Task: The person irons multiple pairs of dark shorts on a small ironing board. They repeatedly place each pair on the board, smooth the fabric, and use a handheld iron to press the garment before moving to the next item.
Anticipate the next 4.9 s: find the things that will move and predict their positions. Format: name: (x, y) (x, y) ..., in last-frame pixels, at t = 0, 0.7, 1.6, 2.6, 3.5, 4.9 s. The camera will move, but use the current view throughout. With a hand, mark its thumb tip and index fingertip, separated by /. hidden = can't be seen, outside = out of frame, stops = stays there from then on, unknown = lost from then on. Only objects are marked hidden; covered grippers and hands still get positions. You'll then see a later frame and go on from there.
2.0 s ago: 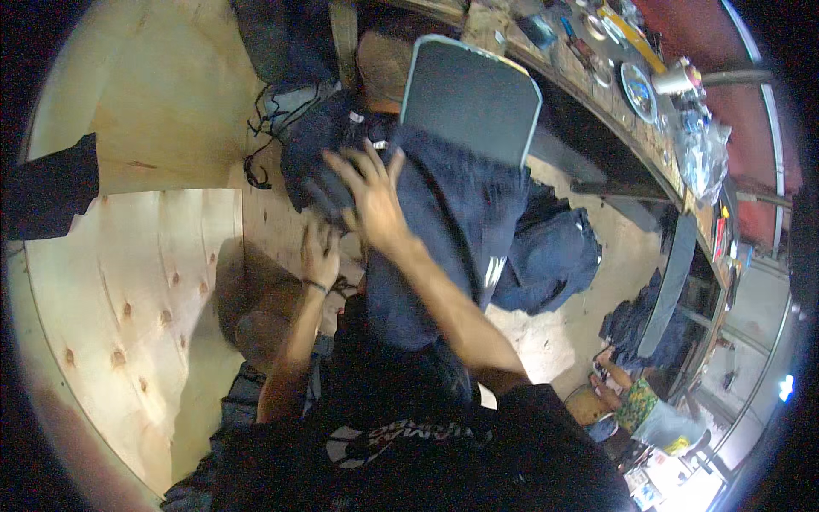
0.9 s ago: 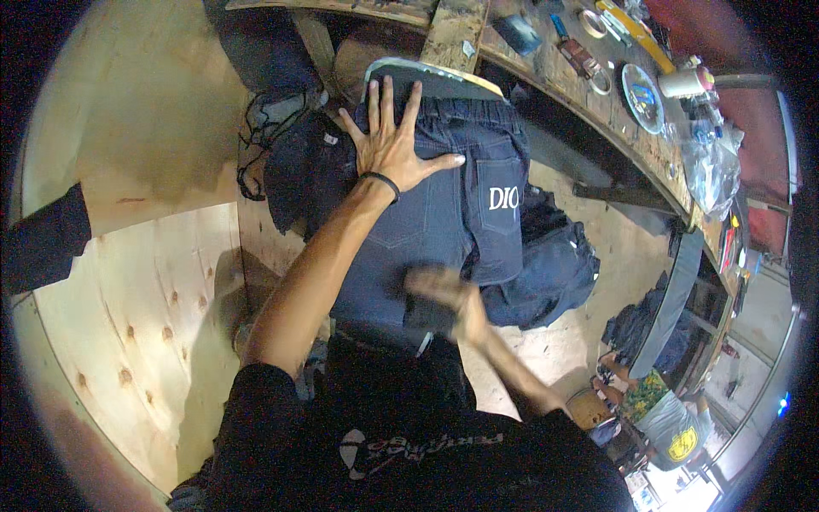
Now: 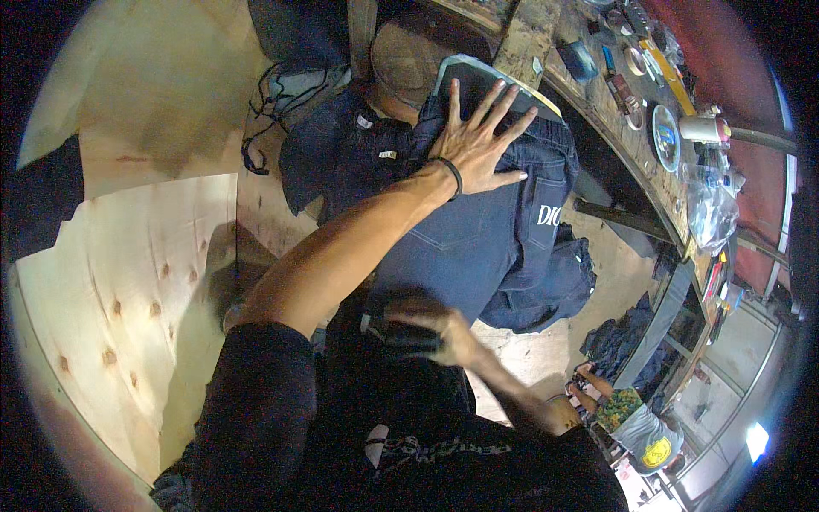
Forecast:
dark handheld pressing block: (412, 333) (444, 273) (367, 352) (441, 237) (405, 332) (492, 231)
dark denim Dior shorts: (473, 224) (481, 219) (371, 312) hidden (442, 216) (450, 235)
left hand: (524, 175)/(537, 109) (523, 185)/(533, 103) (302, 266)/(292, 249) unknown
right hand: (403, 339)/(390, 299) (447, 277)/(423, 239) (394, 345)/(394, 321) (415, 272)/(419, 232) (403, 345)/(400, 308) (494, 245)/(508, 210)

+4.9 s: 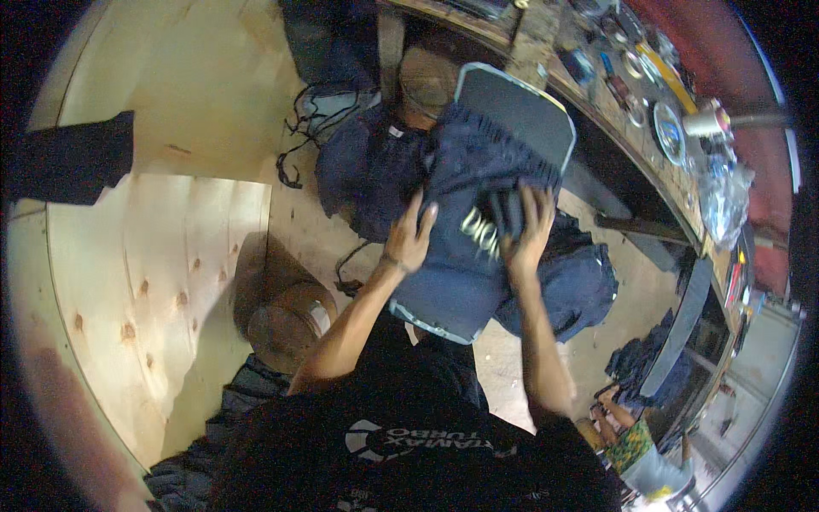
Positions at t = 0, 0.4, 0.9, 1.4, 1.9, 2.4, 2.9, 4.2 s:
dark handheld pressing block: (509, 212) (372, 194) (532, 145) (538, 143) (447, 276) (464, 229) (466, 277) (487, 277)
dark denim Dior shorts: (471, 218) (469, 255) (463, 209) (463, 206) (479, 204) (481, 210) (469, 206) (402, 245)
left hand: (427, 219)/(412, 196) (375, 234)/(369, 214) (505, 148)/(488, 99) (504, 185)/(494, 164) (517, 177)/(512, 100) (518, 169)/(501, 82) (511, 166)/(499, 81) (353, 256)/(362, 233)
right hand: (512, 227)/(522, 190) (370, 222)/(373, 171) (534, 164)/(551, 121) (528, 165)/(553, 128) (458, 261)/(450, 229) (459, 289)/(429, 254) (458, 311)/(442, 278) (478, 273)/(490, 266)

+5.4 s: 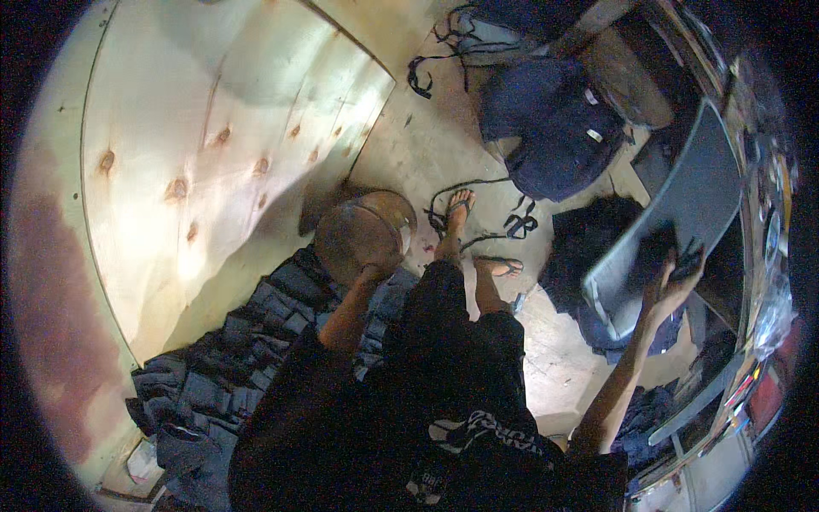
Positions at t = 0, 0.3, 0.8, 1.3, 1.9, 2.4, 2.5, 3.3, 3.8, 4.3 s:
dark handheld pressing block: (687, 262) (678, 258) (674, 262) (670, 266) (659, 274) (640, 273) (615, 309) (700, 268) (676, 263) (653, 273)
dark denim Dior shorts with chalk mark: (553, 125) (553, 125) (553, 125) (553, 125) (538, 94) (534, 155) (529, 219) (662, 264) (679, 232) (668, 235)
left hand: (406, 254)/(399, 243) (417, 210)/(410, 202) (370, 226)/(363, 220) (447, 168)/(444, 152) (547, 128)/(545, 117) (522, 215)/(510, 206) (514, 278)/(509, 266) (689, 212)/(685, 180) (677, 222)/(701, 189) (666, 236)/(668, 196)
right hand: (672, 255)/(700, 246) (663, 248)/(693, 247) (686, 263)/(714, 259) (658, 258)/(691, 257) (630, 267)/(683, 268) (620, 282)/(645, 262) (597, 311)/(619, 291) (698, 265)/(705, 270) (676, 244)/(683, 242) (653, 252)/(663, 256)

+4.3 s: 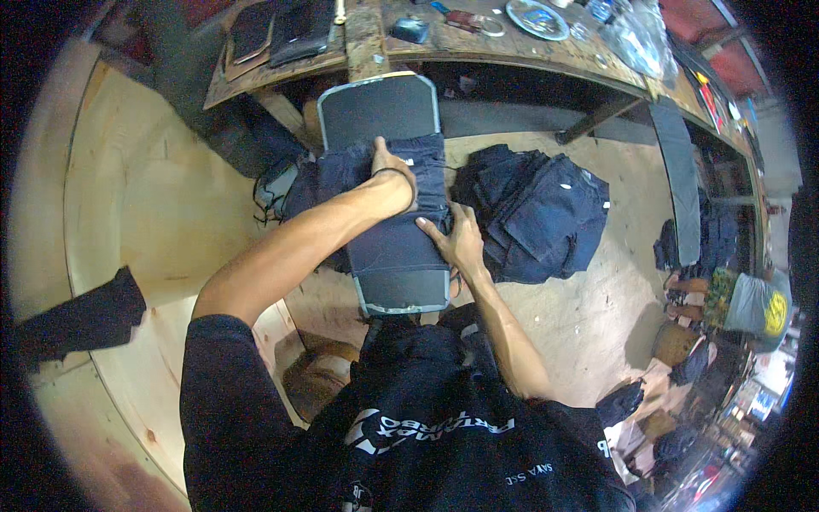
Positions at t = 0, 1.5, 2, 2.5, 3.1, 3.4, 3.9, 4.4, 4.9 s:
dark handheld pressing block: (450, 223) (454, 193) (383, 262) (395, 257) (418, 289) (398, 263) (366, 259) (425, 187) (443, 180)
dark denim Dior shorts with chalk mark: (390, 211) (396, 211) (392, 190) (385, 196) (391, 203) (386, 204) (410, 286) (388, 225) (400, 175)
left hand: (415, 200)/(392, 175) (410, 167)/(412, 123) (405, 172)/(382, 106) (406, 172)/(384, 111) (404, 171)/(381, 117) (412, 165)/(383, 108) (373, 318)/(371, 321) (379, 172)/(322, 177) (418, 137)/(362, 92)
right hand: (419, 221)/(449, 200) (424, 191)/(454, 181) (401, 269)/(358, 240) (399, 275)/(375, 249) (416, 284)/(390, 262) (389, 277)/(373, 237) (382, 268)/(356, 226) (430, 201)/(427, 151) (434, 192)/(424, 159)

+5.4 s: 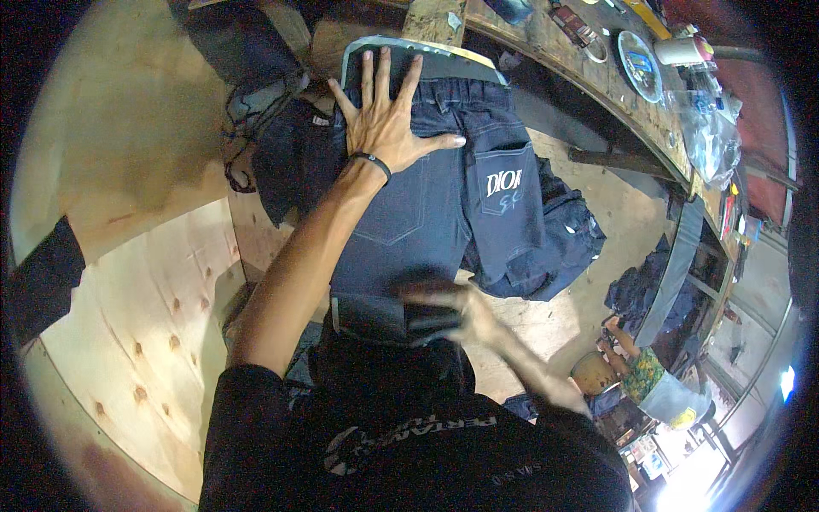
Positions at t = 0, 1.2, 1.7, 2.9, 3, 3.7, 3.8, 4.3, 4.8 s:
dark handheld pressing block: (431, 316) (440, 329) (438, 317) (514, 83) (514, 84) (433, 279) (420, 298) (397, 309) (380, 320)
dark denim Dior shorts with chalk mark: hidden (398, 281) (389, 253) (404, 186) (407, 186) (437, 180) (433, 186) stops
right hand: (420, 336)/(404, 300) (423, 326)/(437, 310) (422, 313)/(448, 296) (489, 97)/(538, 97) (491, 92)/(541, 89) (418, 326)/(405, 287) (417, 324)/(403, 287) (395, 327)/(377, 286) (378, 320)/(350, 291)

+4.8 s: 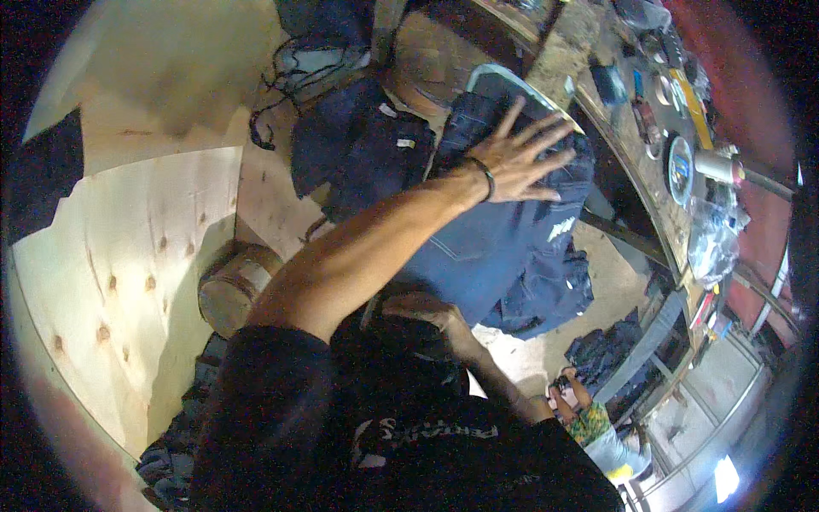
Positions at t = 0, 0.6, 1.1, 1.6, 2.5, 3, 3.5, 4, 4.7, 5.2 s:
dark handheld pressing block: (412, 330) (474, 252) (557, 222) (536, 230) (530, 238) (424, 257) (409, 315) (406, 353) (434, 318) (475, 257)
dark denim Dior shorts with chalk mark: (493, 224) (498, 226) (475, 217) (461, 224) (445, 222) (437, 212) (441, 218) (445, 225) (446, 238) (446, 246)
left hand: (554, 196)/(567, 149) (545, 170)/(552, 131) (421, 192)/(412, 177) (410, 198)/(396, 176) (480, 260)/(528, 194) (508, 242)/(564, 189) unknown
right hand: (408, 330)/(390, 296) (444, 290)/(442, 245) (539, 209)/(561, 209) (507, 242)/(549, 237) (505, 255)/(545, 237) (399, 293)/(402, 250) (389, 336)/(383, 300) (394, 360)/(391, 322) (413, 337)/(418, 304) (473, 269)/(491, 240)

